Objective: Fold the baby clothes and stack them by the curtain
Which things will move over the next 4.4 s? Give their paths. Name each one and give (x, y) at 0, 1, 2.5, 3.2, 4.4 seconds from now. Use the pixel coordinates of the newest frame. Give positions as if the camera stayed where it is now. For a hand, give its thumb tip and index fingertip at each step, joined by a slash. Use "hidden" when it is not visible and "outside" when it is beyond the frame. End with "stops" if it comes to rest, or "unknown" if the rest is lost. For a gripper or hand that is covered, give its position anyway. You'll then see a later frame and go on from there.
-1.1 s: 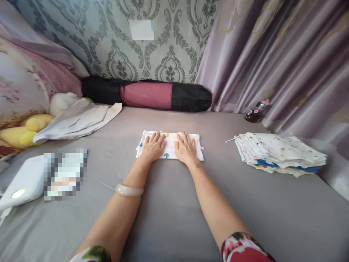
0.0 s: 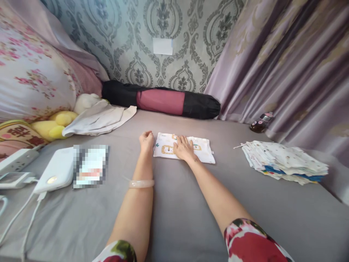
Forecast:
left hand: (152, 135)/(153, 132) (147, 136)/(145, 133) (150, 135)/(149, 132) (159, 134)/(162, 131) (174, 143)/(172, 137)
right hand: (175, 143)/(177, 137) (156, 140)/(159, 134) (175, 139)/(176, 134) (181, 142)/(183, 137) (196, 144)/(200, 139)

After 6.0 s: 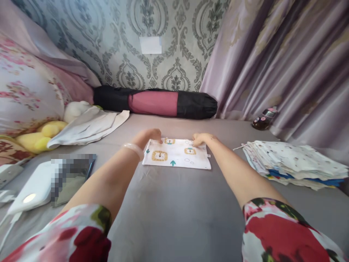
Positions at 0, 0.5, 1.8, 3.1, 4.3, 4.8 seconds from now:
white lion-print baby garment: (177, 153) (180, 133) (176, 155) stops
left hand: (161, 143)/(160, 140) (159, 122)/(158, 120) (90, 184)/(84, 178) (172, 152)/(172, 149) (172, 151)/(173, 145) (172, 151)/(170, 145)
right hand: (195, 147)/(193, 145) (206, 128)/(200, 125) (205, 172)/(204, 159) (178, 149)/(177, 143) (175, 151)/(174, 144) (175, 151)/(178, 143)

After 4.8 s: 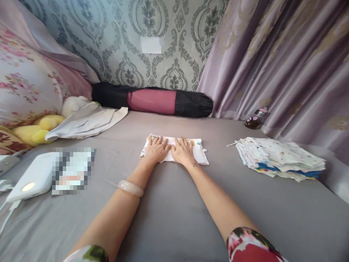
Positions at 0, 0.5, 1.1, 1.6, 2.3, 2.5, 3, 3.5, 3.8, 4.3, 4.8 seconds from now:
left hand: (169, 146)/(167, 140) (163, 142)/(160, 135) (162, 142)/(158, 137) (161, 143)/(158, 140) (149, 137)/(149, 133) (149, 137)/(149, 132) (147, 138)/(147, 133) (142, 137)/(141, 132) (140, 136)/(140, 132) (139, 137)/(138, 133) (136, 136)/(137, 133)
right hand: (173, 145)/(176, 139) (178, 143)/(181, 136) (183, 144)/(185, 139) (189, 143)/(193, 140) (186, 142)/(189, 137) (180, 144)/(182, 139) (178, 145)/(179, 139) (164, 144)/(167, 139) (163, 144)/(165, 138) (155, 144)/(160, 138) (145, 142)/(149, 136)

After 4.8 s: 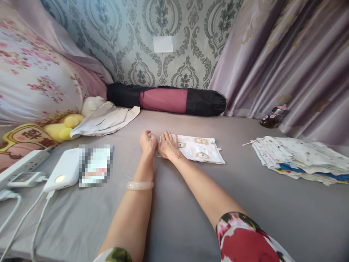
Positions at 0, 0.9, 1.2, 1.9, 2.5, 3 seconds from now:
left hand: (151, 135)/(151, 132) (173, 141)/(175, 137) (176, 143)/(177, 142) (187, 148)/(186, 142) (192, 153)/(190, 144) (162, 136)/(159, 136)
right hand: (159, 141)/(163, 134) (179, 143)/(179, 136) (180, 143)/(179, 137) (192, 145)/(192, 139) (202, 146)/(201, 140) (220, 144)/(218, 147)

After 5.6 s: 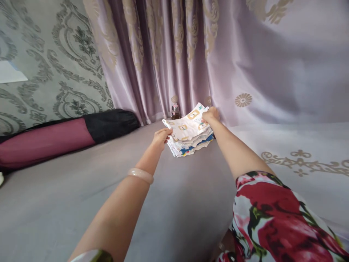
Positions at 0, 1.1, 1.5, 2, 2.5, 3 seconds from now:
white lion-print baby garment: (188, 124) (187, 133) stops
left hand: (175, 129)/(171, 130) (181, 141)/(175, 142) (182, 141)/(177, 147) (182, 141)/(178, 146) (132, 159)/(132, 159) (72, 186)/(67, 187)

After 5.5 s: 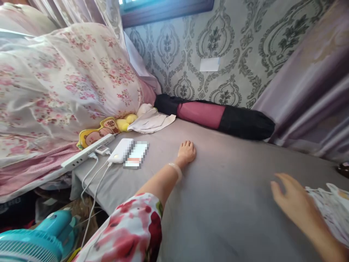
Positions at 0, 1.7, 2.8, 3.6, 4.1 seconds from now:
plain white baby garment: (153, 122) (156, 120) (201, 128) (205, 145) (230, 160)
left hand: (195, 148)/(193, 146) (152, 124)/(150, 124) (230, 128)/(237, 116) (254, 132)/(253, 127) (254, 147)/(252, 146)
right hand: (263, 182)/(263, 167) (214, 173)/(217, 166) (223, 171)/(225, 161) (250, 163)/(240, 158) (318, 197)/(303, 197)

